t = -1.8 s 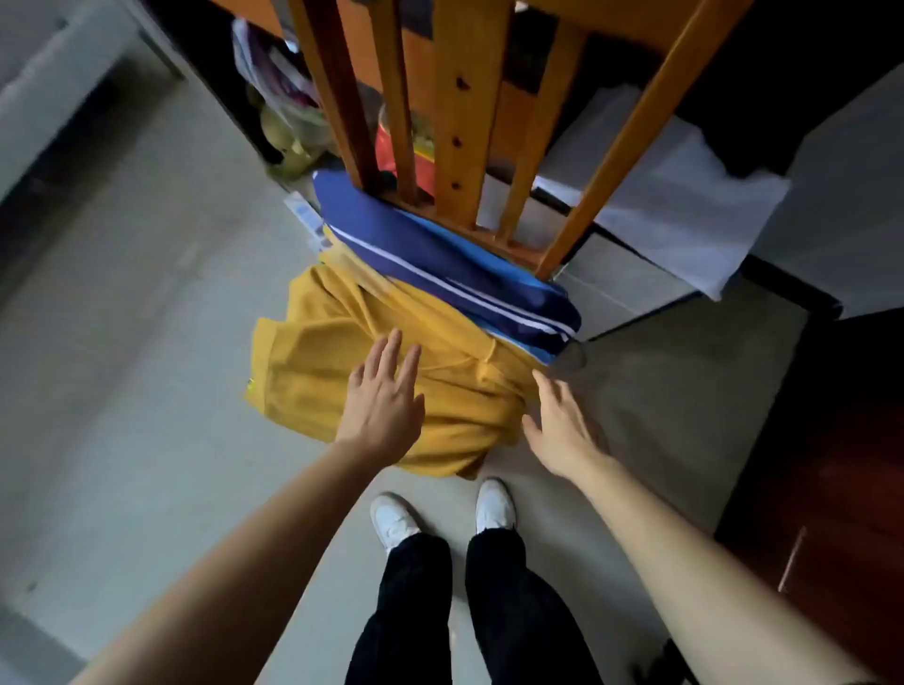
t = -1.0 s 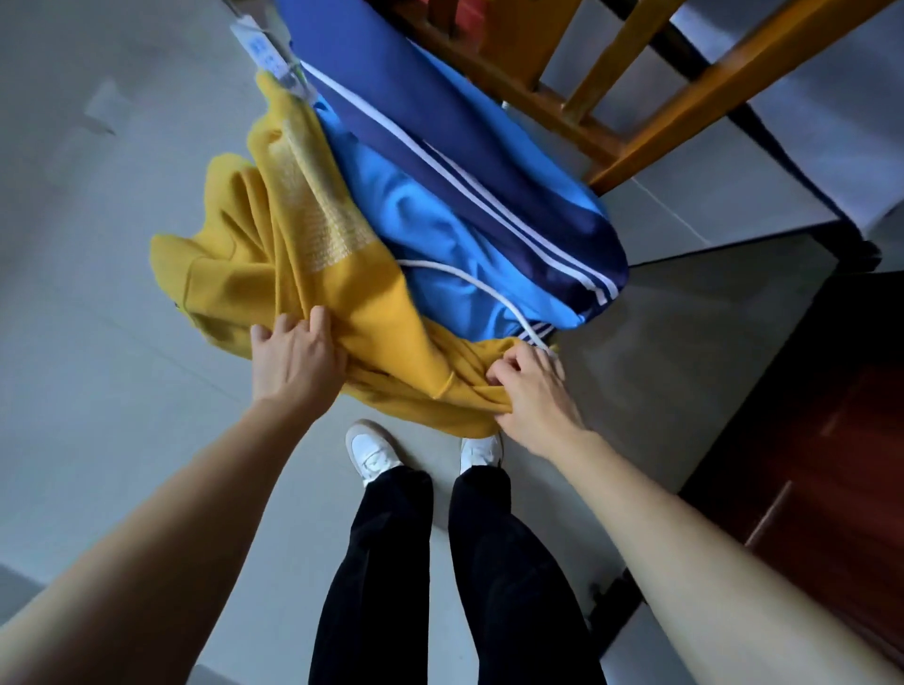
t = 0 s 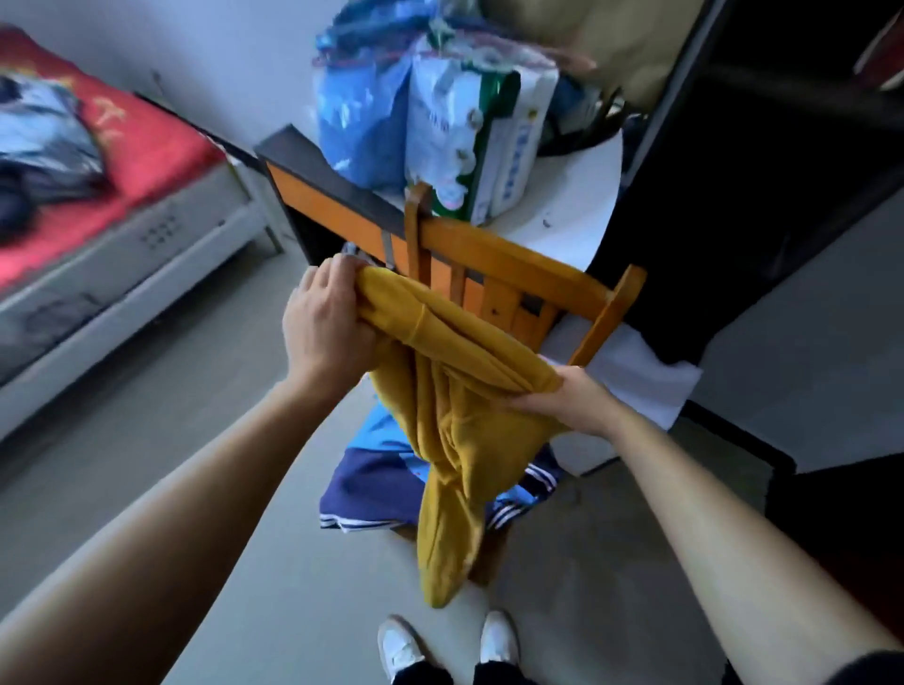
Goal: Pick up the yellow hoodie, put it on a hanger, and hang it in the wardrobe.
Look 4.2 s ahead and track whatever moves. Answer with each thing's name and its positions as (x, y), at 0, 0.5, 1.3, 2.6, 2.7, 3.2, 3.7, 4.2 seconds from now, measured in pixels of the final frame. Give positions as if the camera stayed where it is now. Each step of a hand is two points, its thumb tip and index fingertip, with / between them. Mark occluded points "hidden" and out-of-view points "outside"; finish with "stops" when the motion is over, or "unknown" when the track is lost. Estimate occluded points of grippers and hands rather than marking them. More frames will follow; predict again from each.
yellow hoodie: (452, 395) (487, 389) (386, 382) outside outside hidden hidden hidden
left hand: (362, 315)/(359, 272) (330, 411)/(338, 379) (320, 375)/(309, 353) outside outside unknown
right hand: (500, 407)/(509, 388) (630, 253)/(640, 257) (390, 222)/(395, 164) unknown

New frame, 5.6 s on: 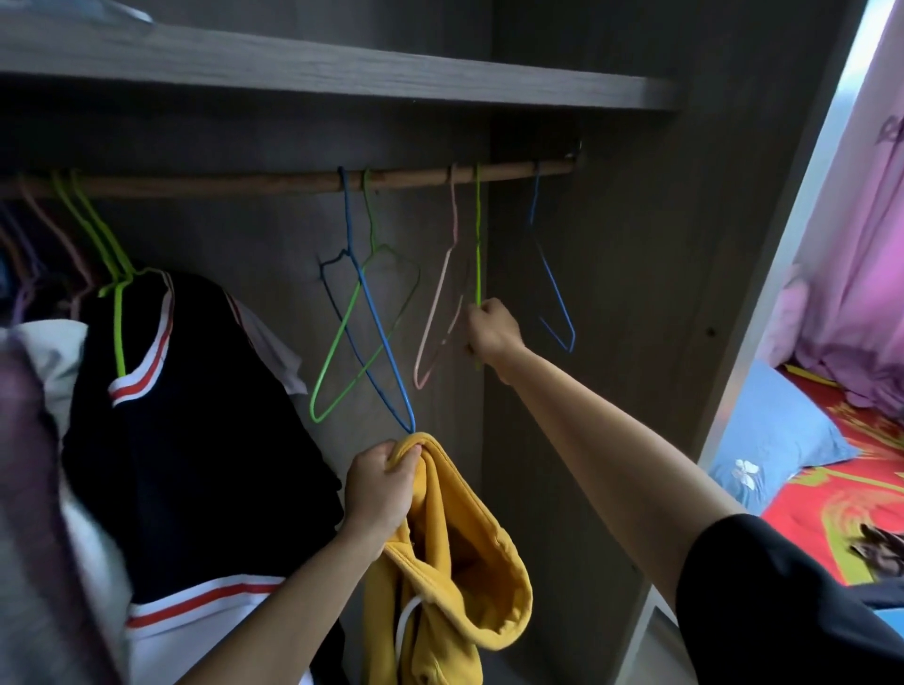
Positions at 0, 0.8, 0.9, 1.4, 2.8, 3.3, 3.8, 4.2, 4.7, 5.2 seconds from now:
yellow hoodie: (438, 572) (464, 586) (467, 608) (478, 679) outside outside (558, 650) (537, 677) outside (514, 636)
lime green hanger: (479, 268) (543, 302) (570, 341) (624, 597) (623, 683) (639, 679) (672, 634) (670, 638) (600, 578) (598, 540)
left hand: (408, 437)/(418, 458) (436, 440)/(444, 462) (441, 446)/(449, 468) (469, 494)/(465, 494) (527, 505)/(534, 494) (602, 576)/(612, 544) (551, 506)/(557, 494) (600, 529)/(602, 527) (601, 533)/(552, 545) (595, 503)/(552, 534)
right hand: (468, 306)/(467, 321) (555, 377)/(554, 397) (563, 440)/(570, 458) (650, 552)/(626, 569) (608, 606)/(585, 623) (619, 575)/(595, 574) (665, 540)/(660, 598) (676, 534)/(671, 604) (676, 581)/(671, 586) (616, 628)/outside

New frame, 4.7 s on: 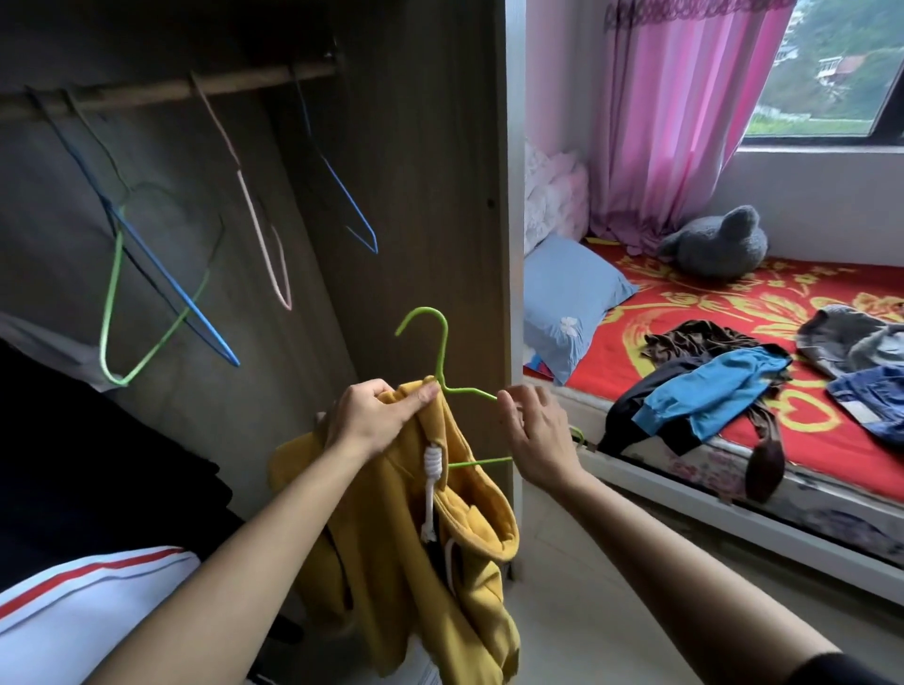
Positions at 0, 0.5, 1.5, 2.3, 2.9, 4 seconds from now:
yellow hoodie: (410, 530) (400, 492) (419, 521) (458, 524) (448, 533) (450, 530)
lime green hanger: (449, 417) (435, 386) (405, 428) (427, 423) (444, 446) (441, 422)
left hand: (433, 378)/(406, 409) (421, 355)/(401, 398) (403, 422)/(360, 454) (426, 391)/(411, 452) (451, 433)/(415, 464) (433, 422)/(440, 434)
right hand: (502, 395)/(503, 403) (480, 455)/(549, 470) (558, 388)/(564, 382) (555, 382)/(558, 374) (547, 356)/(550, 347) (472, 423)/(469, 412)

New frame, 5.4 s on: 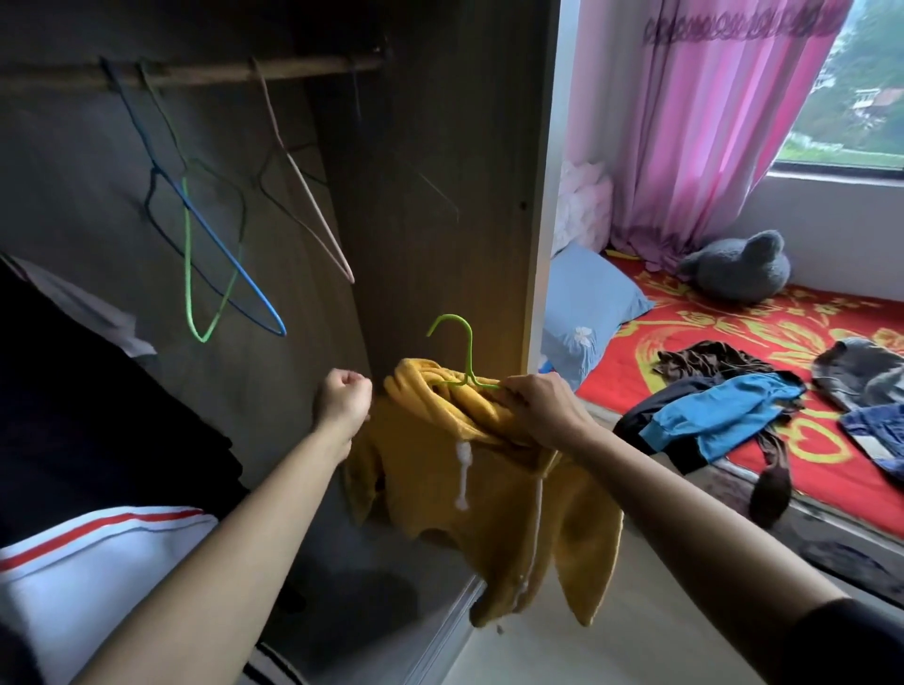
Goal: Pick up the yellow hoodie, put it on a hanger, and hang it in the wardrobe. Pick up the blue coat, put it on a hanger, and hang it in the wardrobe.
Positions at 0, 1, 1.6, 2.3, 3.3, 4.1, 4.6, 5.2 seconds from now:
yellow hoodie: (487, 487) (485, 536) (476, 464) (399, 275) (364, 282) (291, 293) (291, 293) hidden
lime green hanger: (470, 384) (434, 402) (413, 281) (344, 94) (319, 125) (286, 153) hidden hidden
left hand: (363, 383)/(366, 380) (405, 484)/(361, 440) (411, 324)/(400, 277) (263, 115)/(241, 53) (259, 137)/(242, 90) (486, 383)/(471, 316) outside unknown
right hand: (497, 391)/(494, 391) (464, 416)/(466, 407) (473, 288)/(463, 292) (371, 125)/(355, 134) (357, 160)/(364, 139) (594, 440)/(625, 375) unknown

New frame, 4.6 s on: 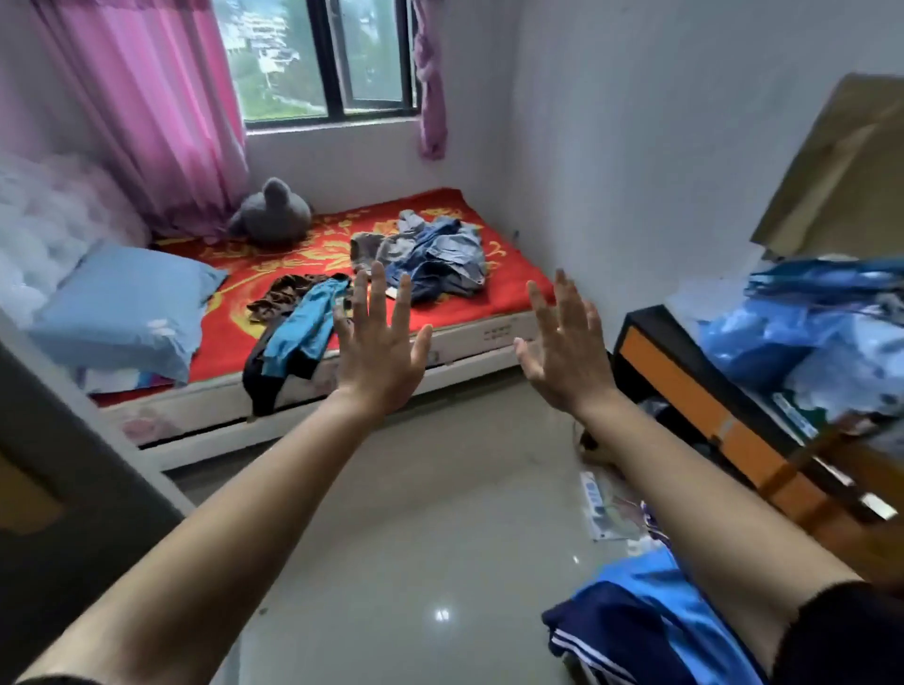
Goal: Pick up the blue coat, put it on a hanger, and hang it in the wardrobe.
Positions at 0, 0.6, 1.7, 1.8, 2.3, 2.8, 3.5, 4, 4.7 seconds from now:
blue coat with white stripes: (650, 621) (650, 621) (650, 621) (650, 621) (670, 626) (678, 581) (724, 426) (676, 479) (488, 457)
left hand: (426, 329)/(401, 278) (759, 410)/(756, 361) outside outside (739, 680)/(731, 678) (751, 551)/(727, 518) (779, 291)/(766, 285) (655, 362)/(664, 331) (406, 368)/(397, 369)
right hand: (520, 344)/(537, 282) (884, 481)/outside outside outside outside (808, 643)/(803, 621) outside (855, 417)/(849, 399) (582, 362)/(584, 361)

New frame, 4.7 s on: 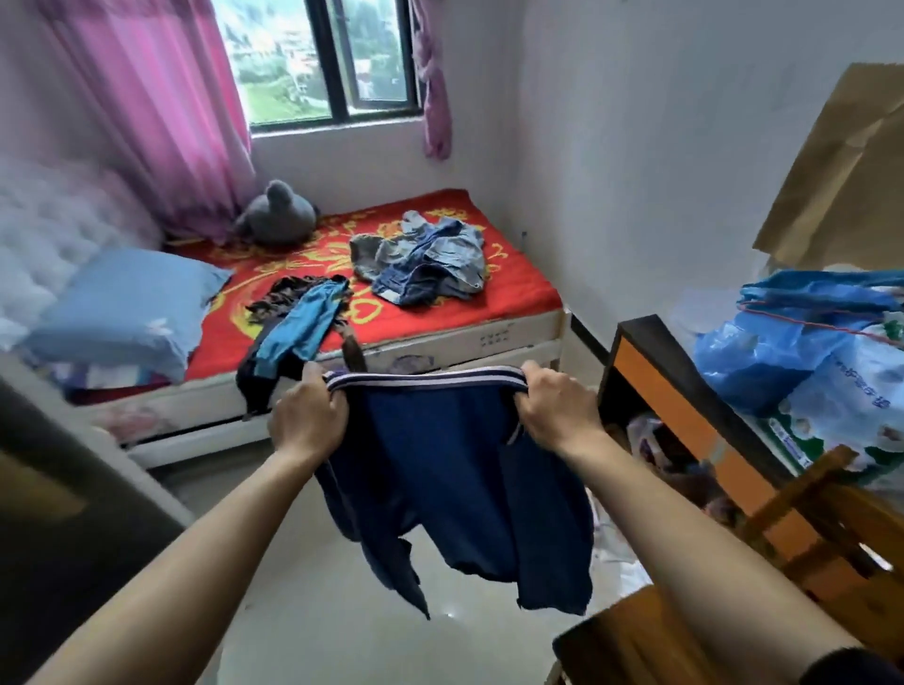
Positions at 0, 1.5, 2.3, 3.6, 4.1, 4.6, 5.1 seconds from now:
blue coat with white stripes: (452, 473) outside outside outside outside outside outside
pale pink hanger: hidden outside outside outside outside outside (2, 414)
left hand: (333, 386)/(324, 386) outside outside outside outside outside outside
right hand: (521, 386)/(526, 383) outside outside outside outside outside outside

